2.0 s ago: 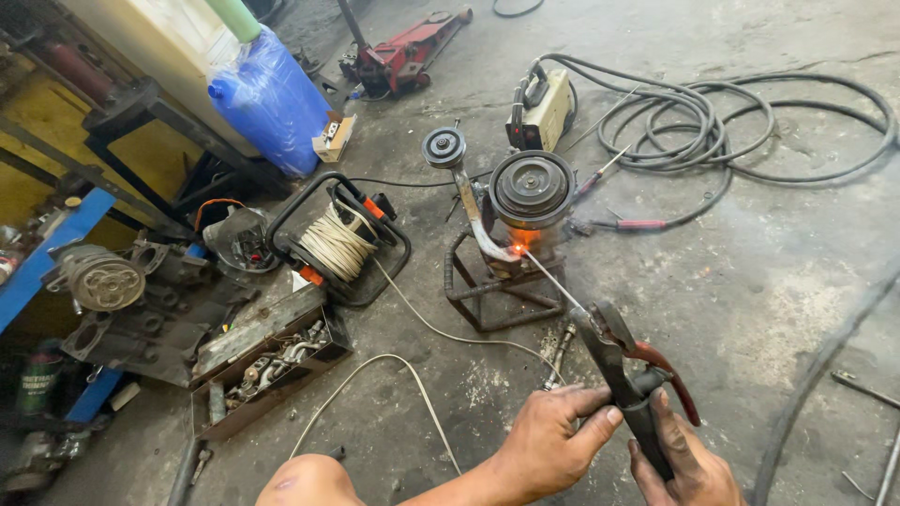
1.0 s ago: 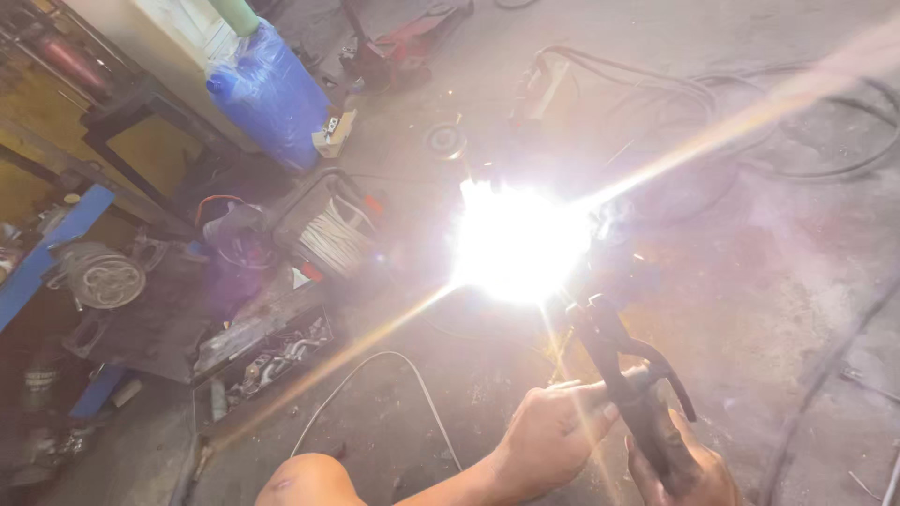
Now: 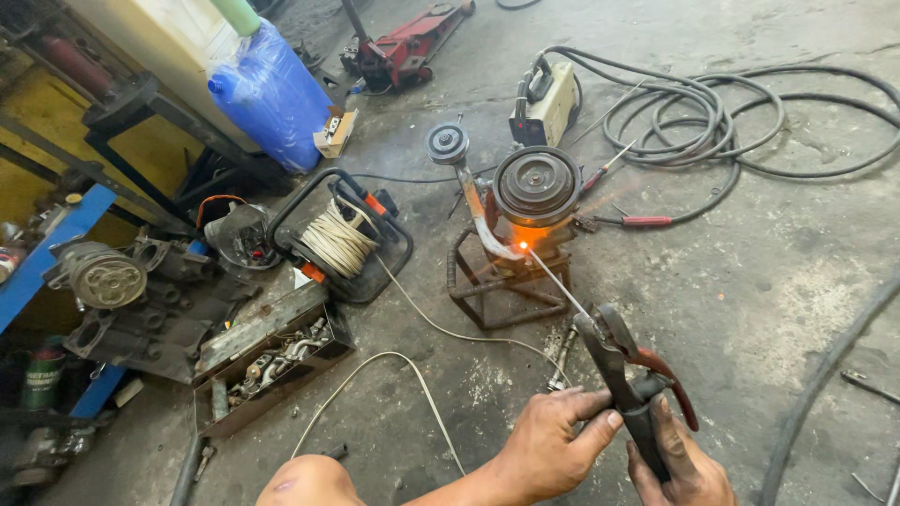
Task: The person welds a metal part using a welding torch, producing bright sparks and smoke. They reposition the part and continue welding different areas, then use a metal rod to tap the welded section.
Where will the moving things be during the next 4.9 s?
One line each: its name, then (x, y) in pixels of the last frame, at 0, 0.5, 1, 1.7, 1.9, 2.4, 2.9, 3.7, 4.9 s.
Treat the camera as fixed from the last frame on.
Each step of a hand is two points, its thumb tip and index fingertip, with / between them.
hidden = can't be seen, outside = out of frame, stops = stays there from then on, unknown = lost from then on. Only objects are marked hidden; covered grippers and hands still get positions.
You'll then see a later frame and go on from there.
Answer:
left hand: (616, 421)/(618, 400) (611, 418)/(622, 390) (609, 415)/(632, 375) (613, 422)/(629, 396) (614, 420)/(624, 399) (611, 421)/(616, 401) (608, 419)/(622, 391) (610, 417)/(628, 383) (608, 426)/(607, 405)

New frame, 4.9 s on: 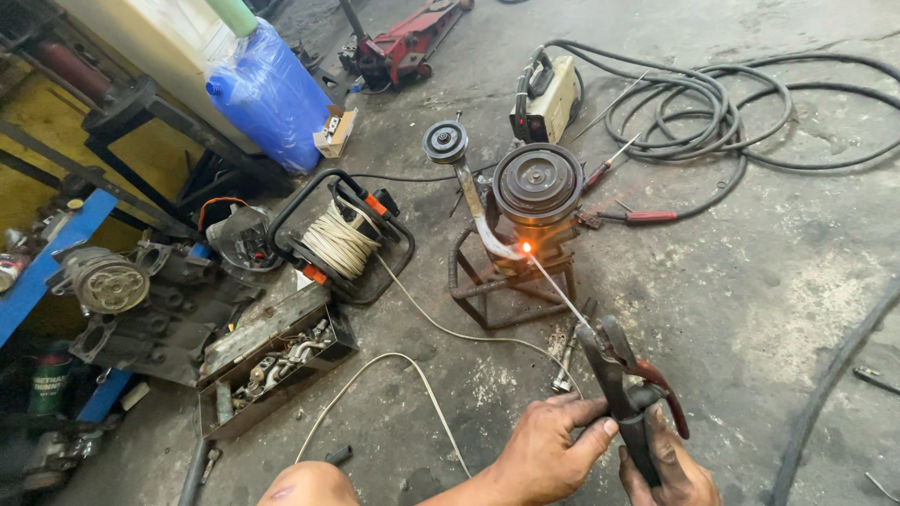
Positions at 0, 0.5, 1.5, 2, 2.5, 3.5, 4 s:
left hand: (614, 427)/(613, 405) (610, 427)/(622, 399) (604, 443)/(601, 416) (599, 429)/(599, 405) (599, 429)/(620, 400) (595, 433)/(592, 409) (598, 428)/(618, 400)
right hand: (626, 455)/(655, 404) (625, 455)/(657, 409) (595, 452)/(653, 419) (589, 451)/(639, 412) stops

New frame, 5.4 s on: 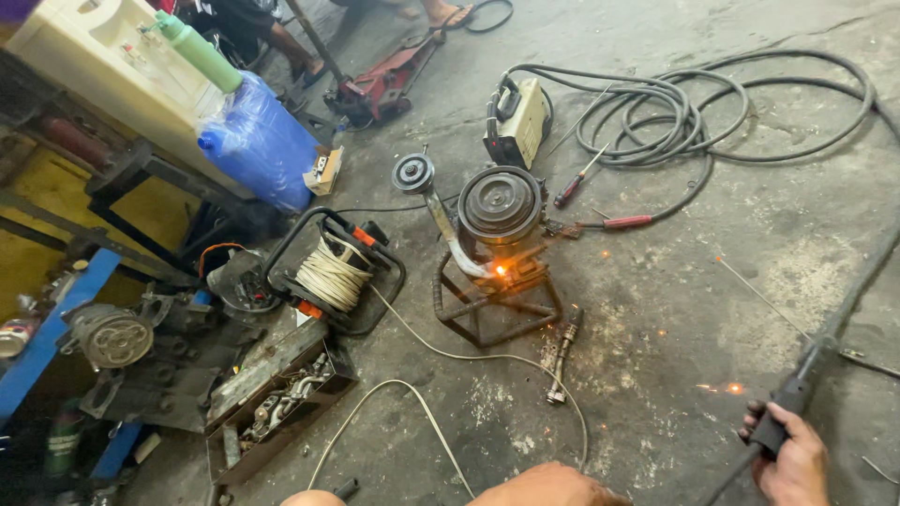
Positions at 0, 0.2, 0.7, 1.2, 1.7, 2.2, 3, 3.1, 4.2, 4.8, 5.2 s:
black welding electrode holder with rod: (792, 398) (744, 372) (719, 370) stops
metal T-handle wrench: (875, 367) (875, 367) outside (876, 449) (698, 338) (595, 363) (606, 354) (592, 356) (613, 375) (598, 344) (596, 341)
left hand: outside/(628, 497) (565, 505)/(591, 491) (518, 505)/(528, 462) (452, 372)/(447, 334) (440, 246)/(420, 230) (455, 235)/(445, 228) (457, 236)/(449, 232) (458, 239)/(448, 233) (410, 249)/(408, 240) (395, 260)/(392, 248) (376, 271)/(380, 253)
right hand: (771, 383)/(762, 377) (698, 359)/(709, 381) (848, 477)/(894, 485) (781, 444)/(779, 428) (737, 407)/(727, 429) (627, 404)/(644, 438) (629, 388)/(636, 423) (628, 402)/(638, 434) (633, 406)/(648, 435) (634, 390)/(647, 427) (645, 389)/(661, 426)

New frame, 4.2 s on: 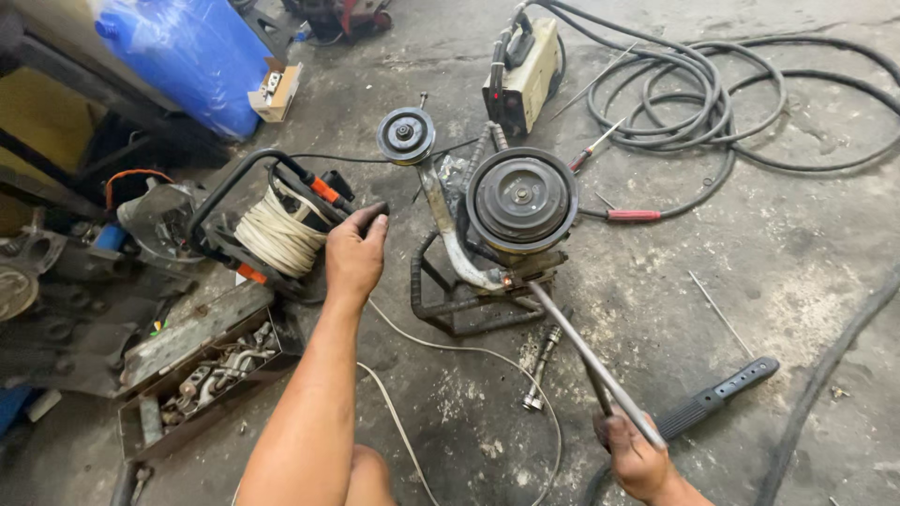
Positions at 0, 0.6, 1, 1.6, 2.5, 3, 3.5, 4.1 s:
metal T-handle wrench: (599, 391) (592, 356) (590, 349) (611, 363) (581, 345) (585, 344) (591, 332) (575, 332)
left hand: (382, 218)/(381, 205) (363, 230)/(361, 214) (339, 240)/(345, 217) (316, 253)/(330, 212) (321, 255)/(336, 211) (321, 255)/(338, 211) (329, 258)/(347, 210) (335, 259)/(355, 215)
right hand: (603, 410)/(611, 436) (608, 396)/(613, 430) (618, 394)/(626, 430) (619, 395)/(624, 428) (614, 390)/(624, 425) (615, 388)/(623, 423) (613, 376)/(614, 411) (610, 378)/(620, 414)

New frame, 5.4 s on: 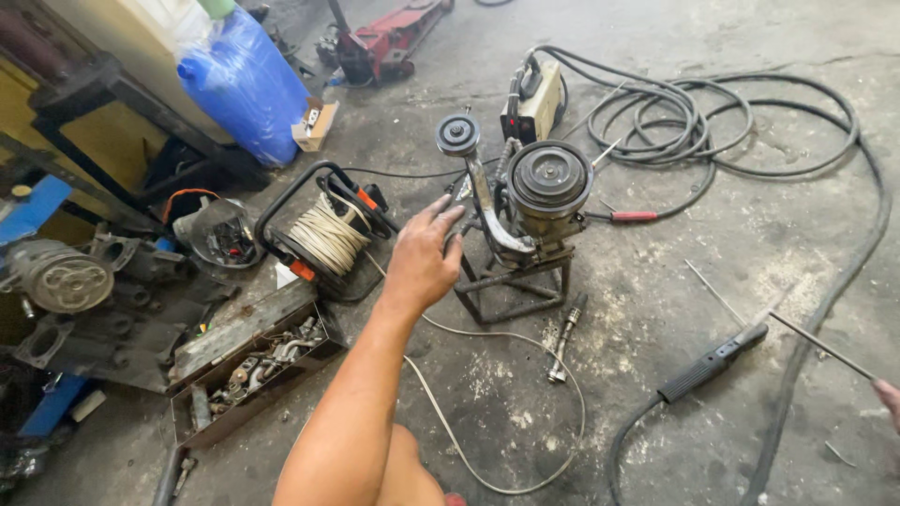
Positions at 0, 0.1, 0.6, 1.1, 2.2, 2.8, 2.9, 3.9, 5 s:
metal T-handle wrench: (821, 346) (839, 356) (810, 361) stops
compressor with pulleys on a rebar frame: (530, 228) (530, 228) (522, 237) (515, 239) (481, 240) (478, 243) (485, 244) (496, 243) (515, 238)
left hand: (458, 239)/(459, 207) (471, 234)/(472, 202) (588, 210)/(567, 137) (556, 210)/(524, 143) (461, 262)/(398, 218) (422, 240)/(382, 235) (430, 242)/(389, 235) (447, 264)/(402, 240) (475, 258)/(440, 243)
right hand: (810, 387)/(837, 393) (818, 377)/(842, 380) (635, 289)/(646, 258) (593, 289)/(603, 263) (597, 277)/(614, 257) (617, 277)/(629, 268) (590, 238)/(607, 233) (500, 202)/(510, 185) (541, 200)/(520, 162)

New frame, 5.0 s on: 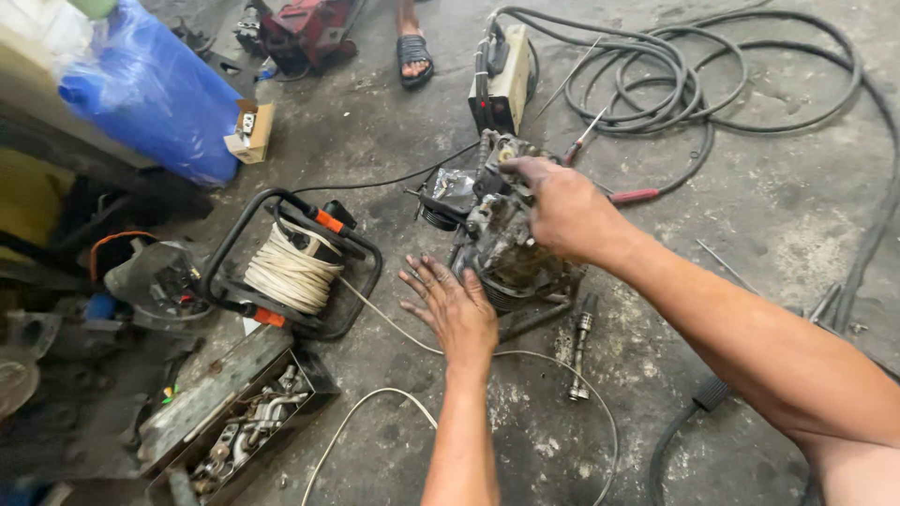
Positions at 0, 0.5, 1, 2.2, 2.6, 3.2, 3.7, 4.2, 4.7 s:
metal T-handle wrench: (823, 306) (823, 306) (823, 306) (823, 306) (878, 359) (742, 340) (637, 325) (644, 322) (654, 329)
compressor with pulleys on a rebar frame: (509, 242) (463, 240) (493, 231) (450, 253) (455, 254) (492, 236) stops
left hand: (468, 273)/(425, 259) (355, 269)/(353, 260) (383, 248)/(386, 236) (370, 316)/(356, 293) (383, 305)/(361, 286) (458, 275)/(412, 261) (475, 271)/(422, 243) (478, 270)/(416, 230) (481, 267)/(413, 219)
right hand: (538, 204)/(508, 162) (375, 276)/(383, 233) (403, 277)/(394, 242) (795, 407)/(806, 423) outside unknown

